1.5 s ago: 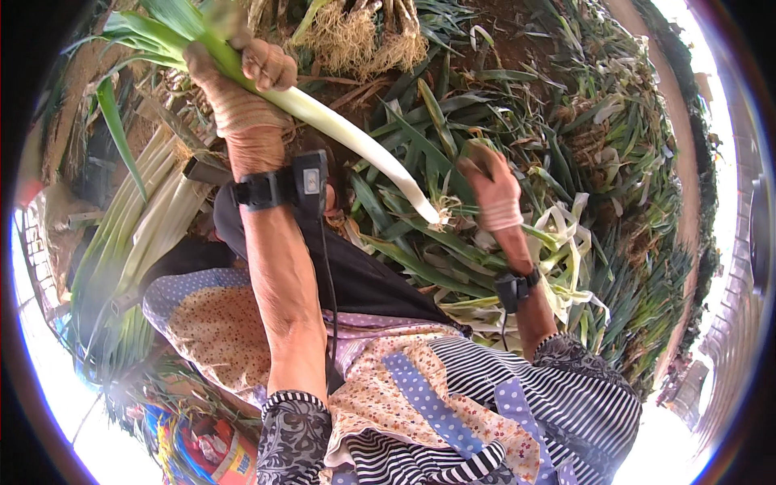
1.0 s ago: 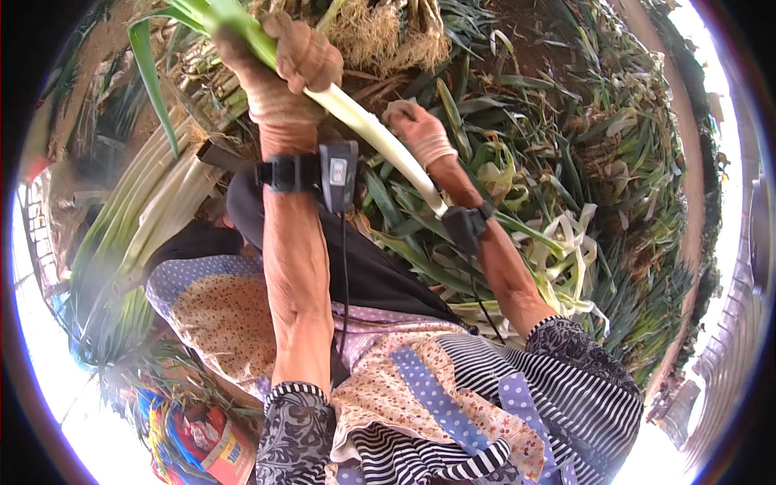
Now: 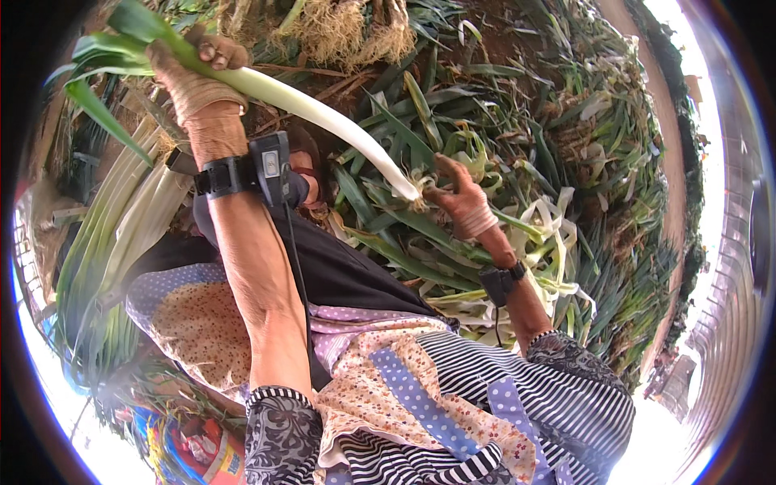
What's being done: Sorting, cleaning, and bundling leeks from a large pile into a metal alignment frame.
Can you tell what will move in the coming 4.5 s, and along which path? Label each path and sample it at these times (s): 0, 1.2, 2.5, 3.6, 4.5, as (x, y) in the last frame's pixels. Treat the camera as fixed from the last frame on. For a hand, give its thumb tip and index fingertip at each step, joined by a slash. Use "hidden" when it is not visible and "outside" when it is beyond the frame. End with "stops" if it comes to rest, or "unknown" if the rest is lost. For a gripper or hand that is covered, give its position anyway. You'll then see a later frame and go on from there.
peeled leek with curved white stalk: (261, 86) (317, 45) (70, 267) (84, 215) (75, 255)
left hand: (146, 52)/(203, 27) (212, 13)/outside unknown
right hand: (426, 194)/(439, 157) (468, 224)/(485, 210) (149, 152)/(142, 128) (204, 115)/(201, 110) (458, 111)/(452, 107)

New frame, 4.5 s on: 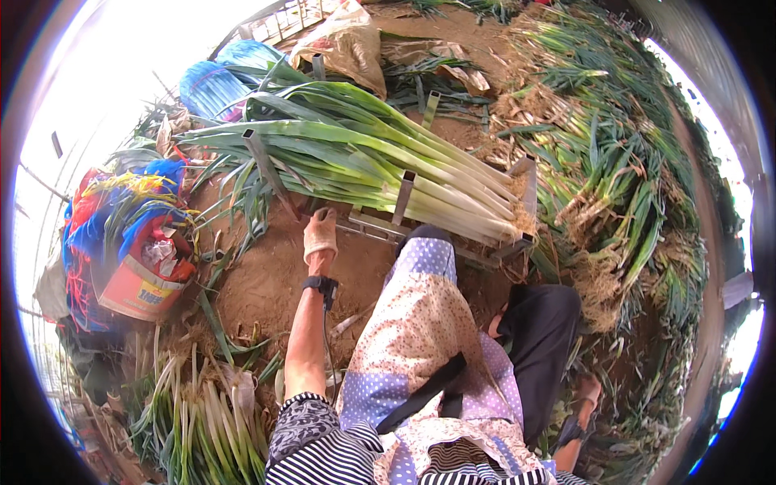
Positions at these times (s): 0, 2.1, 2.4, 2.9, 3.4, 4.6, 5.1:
thick leek with broad green leaves: hidden (638, 217) (637, 206) (656, 205) (643, 293) (649, 327) (655, 302)
left hand: (327, 209)/(321, 208) (601, 265)/(597, 270) (582, 230)/(581, 241) (576, 224)/(574, 236) (596, 284)/(588, 289) (604, 283)/(599, 296) (617, 274)/(610, 263)
right hand: (580, 378)/(579, 374) (560, 275)/(567, 268) (564, 213)/(565, 222) (592, 238)/(590, 230) (571, 366)/(574, 370) (551, 440)/(564, 432) (599, 305)/(606, 307)

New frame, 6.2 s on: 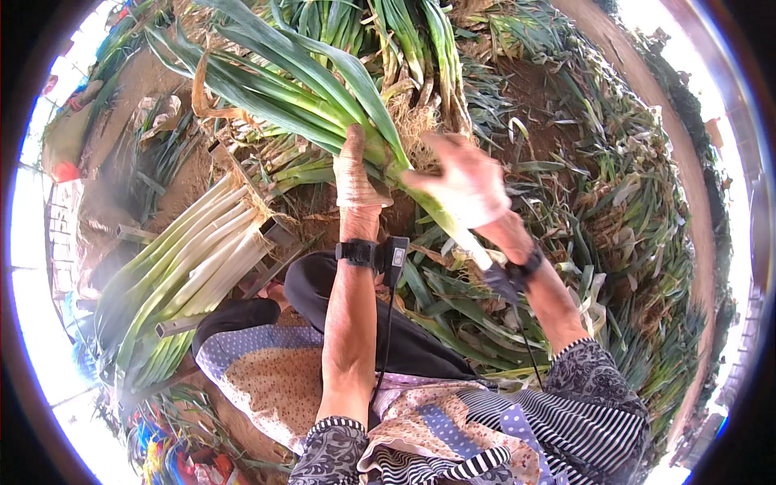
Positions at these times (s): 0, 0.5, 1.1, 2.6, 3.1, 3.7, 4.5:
thick leek with broad green leaves: (390, 164) (379, 159) (386, 161) (406, 141) (379, 162) (381, 160) (390, 160)
left hand: (356, 128)/(365, 120) (343, 125)/(349, 118) (363, 130)/(350, 118) (357, 115)/(398, 113) (372, 128)/(360, 121) (372, 127)/(363, 123) (398, 131)/(367, 115)
right hand: (421, 176)/(435, 140) (596, 174)/(597, 169) (406, 181)/(402, 162) (454, 249)/(469, 233) (408, 199)/(420, 162) (410, 201)/(415, 169) (423, 220)/(420, 213)

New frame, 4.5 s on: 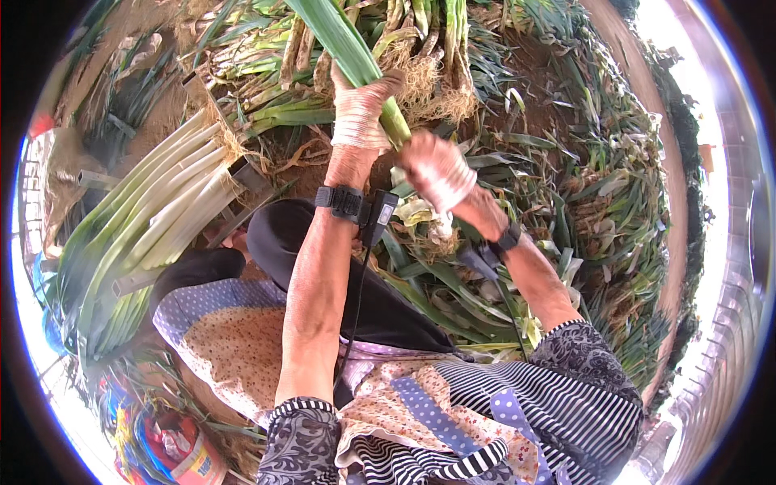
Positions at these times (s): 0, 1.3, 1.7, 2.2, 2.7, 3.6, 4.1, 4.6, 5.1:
thick leek with broad green leaves: (383, 103) (348, 115) (370, 143) (324, 122) (317, 118) (300, 152) (305, 116) (350, 104) (353, 106)
left hand: (400, 71)/(366, 51) (334, 52)/(313, 48) (344, 77)/(328, 69) (264, 59)/(246, 71) (279, 63)/(240, 77) (267, 86)/(257, 86) (249, 48)/(255, 49) (322, 57)/(331, 57) (270, 56)/(332, 48)
right hand: (409, 175)/(407, 166) (434, 239)/(436, 233) (445, 280)/(448, 270) (449, 232)/(475, 207) (454, 213)/(468, 199) (453, 309)/(444, 298) (526, 278)/(547, 256) (407, 133)/(442, 104) (415, 103)/(429, 96)

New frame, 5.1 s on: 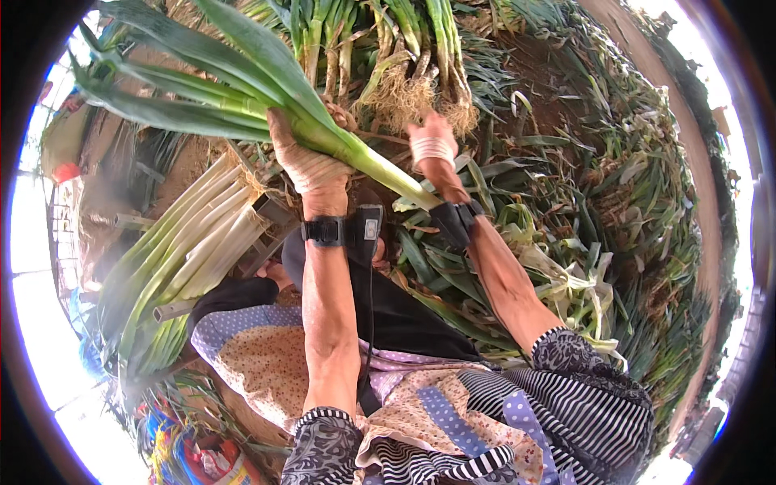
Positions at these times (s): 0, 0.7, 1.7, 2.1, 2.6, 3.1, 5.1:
thick leek with broad green leaves: (337, 143) (341, 154) (373, 160) (349, 173) (331, 147) (338, 151) (397, 216)
left hand: (257, 114)/(310, 95) (265, 116)/(333, 108) (292, 100)/(360, 114) (246, 107)/(305, 110) (237, 108)/(269, 95) (259, 105)/(286, 103) (270, 238)/(322, 128)
right hand: (411, 124)/(423, 115) (395, 147)/(397, 149) (450, 238)/(454, 239) (518, 288)/(518, 288) (570, 273)/(582, 264) (490, 278)/(493, 265) (526, 286)/(545, 263)

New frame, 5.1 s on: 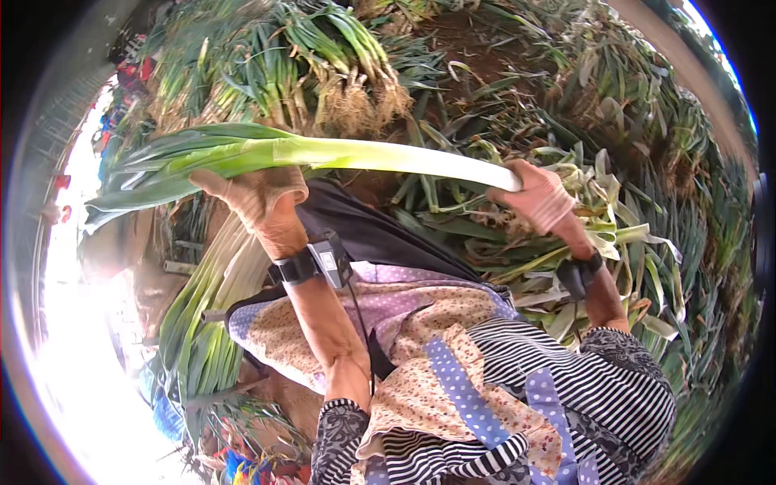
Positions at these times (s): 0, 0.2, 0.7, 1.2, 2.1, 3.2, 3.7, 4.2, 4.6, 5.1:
thick leek with broad green leaves: (297, 152) (273, 169) (292, 181) (294, 186) (250, 247) (253, 255) (246, 269) (245, 289) (249, 292) (258, 295)
left hand: (205, 169)/(232, 120) (198, 193)/(228, 147) (250, 174)/(264, 166) (267, 171)/(257, 175) (226, 260)/(210, 232) (196, 293)/(189, 239) (194, 336)/(187, 262) (209, 357)/(176, 289) (219, 356)/(193, 288) (206, 353)/(198, 311)
right hand: (493, 192)/(506, 165) (496, 219)/(498, 183) (370, 197)/(352, 139) (396, 223)/(380, 176) (505, 211)/(503, 198) (417, 214)/(403, 173) (477, 192)/(475, 188) (484, 198)/(491, 170) (371, 206)/(361, 172) (396, 200)/(398, 157)

